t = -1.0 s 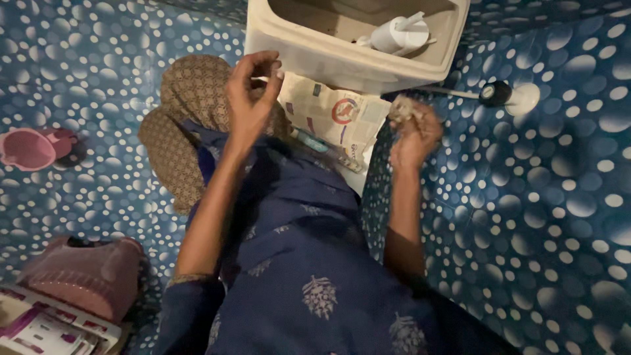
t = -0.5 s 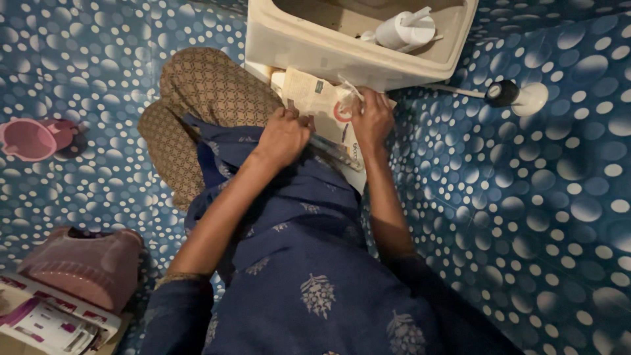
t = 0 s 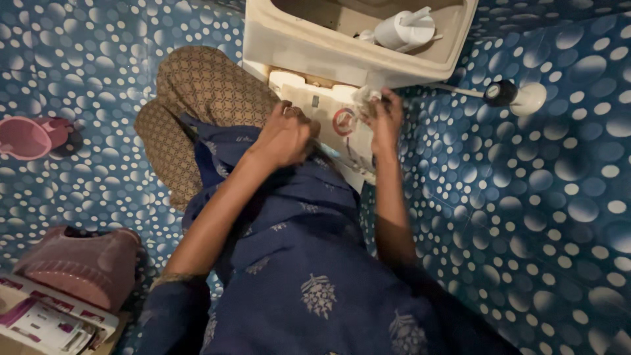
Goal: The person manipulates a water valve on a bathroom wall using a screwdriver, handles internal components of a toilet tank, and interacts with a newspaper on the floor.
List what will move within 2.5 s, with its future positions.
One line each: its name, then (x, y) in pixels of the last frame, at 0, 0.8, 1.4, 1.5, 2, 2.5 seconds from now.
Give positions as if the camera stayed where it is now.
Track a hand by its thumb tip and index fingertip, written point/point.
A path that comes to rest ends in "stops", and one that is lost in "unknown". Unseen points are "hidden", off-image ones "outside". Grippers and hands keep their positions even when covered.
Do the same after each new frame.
printed newspaper sheet: (333, 126) (337, 138) (330, 129) (329, 128) (328, 112) (320, 92)
crumpled paper wad: (365, 101) (338, 88) (338, 88) (338, 88) hidden hidden
left hand: (307, 138)/(309, 131) (312, 152)/(321, 131) (295, 94)/(293, 74) (293, 91)/(290, 74) (289, 76)/(288, 79) (279, 54)/(273, 61)
right hand: (376, 102)/(383, 92) (369, 107)/(373, 109) (346, 127)/(348, 126) (345, 123)/(348, 123) (358, 95)/(364, 98) (358, 78)/(358, 79)

